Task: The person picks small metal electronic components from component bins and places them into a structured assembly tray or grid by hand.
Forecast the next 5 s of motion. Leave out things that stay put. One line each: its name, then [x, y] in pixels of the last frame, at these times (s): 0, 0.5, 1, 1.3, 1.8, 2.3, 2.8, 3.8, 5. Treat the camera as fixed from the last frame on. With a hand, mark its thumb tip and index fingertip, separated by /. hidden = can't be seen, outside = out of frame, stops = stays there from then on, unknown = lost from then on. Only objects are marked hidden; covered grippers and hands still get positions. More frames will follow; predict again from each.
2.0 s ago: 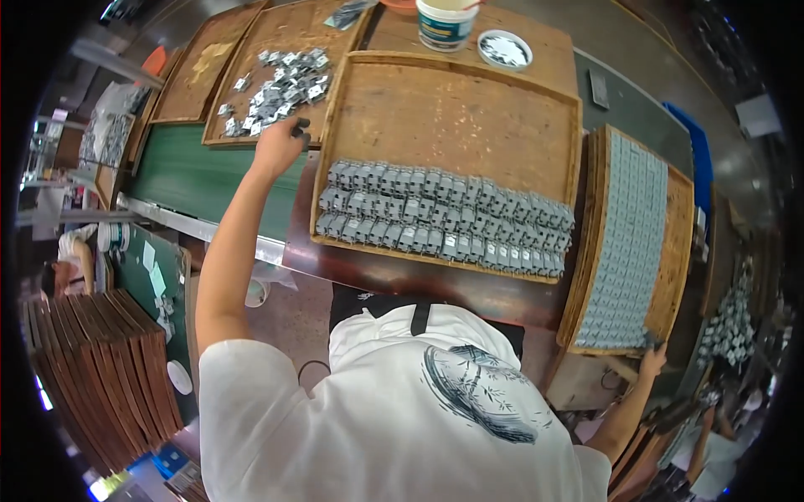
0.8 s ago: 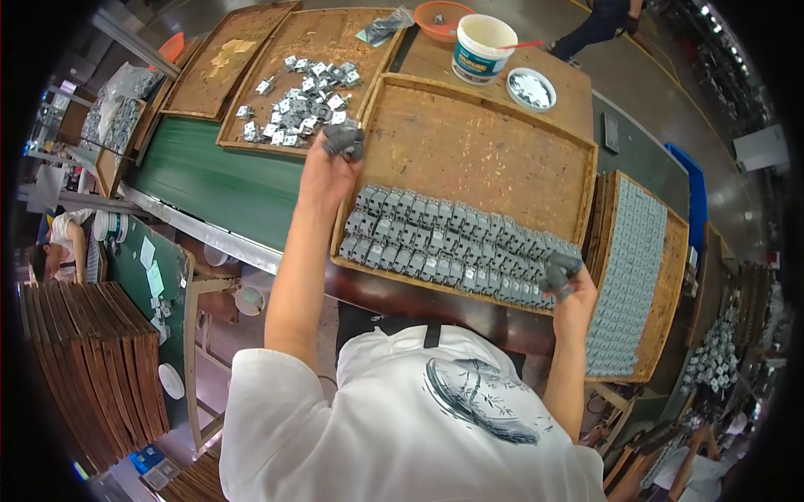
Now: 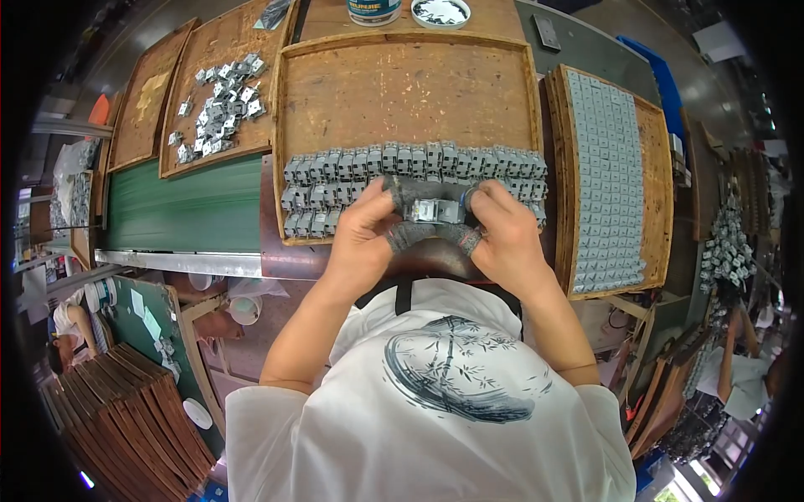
small metal switch component: [425, 211] [461, 207] [404, 231] [271, 195] [286, 175] stops
small gray cover: [450, 212] [478, 209] [425, 228] hidden hidden hidden hidden hidden hidden
small metal switch component: hidden hidden hidden hidden hidden [251, 89] [228, 96] [477, 186] [497, 210]
small gray cover: hidden hidden hidden hidden hidden hidden [646, 286] [557, 213] [497, 216]
left hand: [428, 229]/[433, 194] [463, 232]/[468, 189] [416, 255]/[409, 203] [300, 199]/[291, 160] [283, 178]/[293, 155] [259, 112]/[260, 99] [230, 111]/[225, 98] [470, 204]/[474, 173] [473, 234]/[494, 188]
right hand: [454, 223]/[468, 207] [484, 221]/[493, 211] [408, 245]/[413, 216] [391, 244]/[394, 208] [412, 252]/[419, 240] [505, 238]/[502, 231] [647, 286]/[651, 283] [556, 214]/[560, 192] [499, 232]/[510, 223]

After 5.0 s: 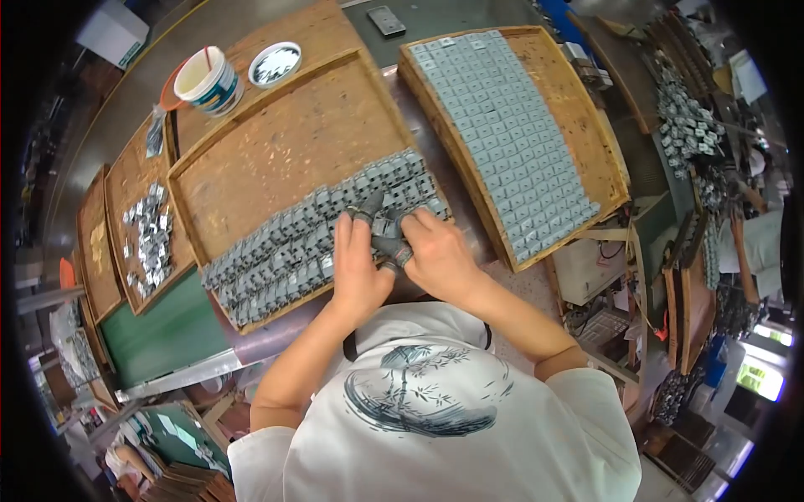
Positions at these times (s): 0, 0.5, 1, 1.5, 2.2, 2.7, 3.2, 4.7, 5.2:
small metal switch component: [381, 230] [437, 203] [395, 129] [401, 132] stops
small metal switch component: hidden hidden hidden hidden [139, 204] [235, 197] [332, 211] [385, 141] [391, 139]
small gray cover: hidden hidden [596, 213] [606, 198] [454, 169] [350, 194] [367, 206] hidden hidden
left hand: [379, 257]/[374, 207] [424, 204]/[430, 166] [389, 139]/[391, 122] [340, 127]/[316, 99] [155, 203]/[148, 196] [240, 201]/[237, 180] [342, 228]/[332, 194] [378, 155]/[385, 135] [291, 161]/[274, 133]
right hand: [401, 245]/[407, 232] [476, 219]/[484, 204] [599, 214]/[610, 203] [608, 185]/[608, 180] [441, 165]/[442, 155] [352, 210]/[347, 184] [384, 221]/[382, 199] [542, 100]/[539, 98] [517, 33]/[522, 27]

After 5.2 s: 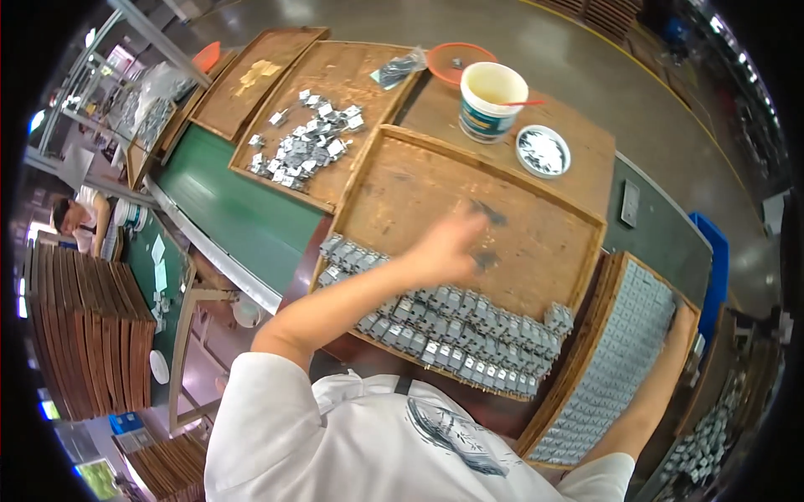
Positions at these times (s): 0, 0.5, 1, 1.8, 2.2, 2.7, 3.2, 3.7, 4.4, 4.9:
small metal switch component: hidden hidden [318, 126] [379, 249] [419, 293] [453, 321] [463, 327] [468, 324] [489, 354] [524, 290]
small gray cover: hidden [674, 296] [594, 279] [489, 280] [461, 306] [466, 330] [474, 333] [477, 330] hidden hidden
left hand: [485, 257]/[497, 221] [314, 142]/[310, 122] [323, 145]/[319, 120] [392, 265]/[390, 247] [413, 310]/[424, 288] [415, 337]/[434, 318] [430, 340]/[444, 320] [438, 342]/[451, 317] [459, 388]/[460, 360] [512, 302]/[536, 276]
right hand: [680, 295]/[687, 291] [681, 295]/[685, 284] [589, 274]/[594, 260] [482, 279]/[487, 262] [460, 314]/[468, 293] [463, 335]/[480, 321] [468, 333]/[485, 329] [475, 335]/[486, 332] [464, 374]/[469, 362] [617, 356]/[614, 352]

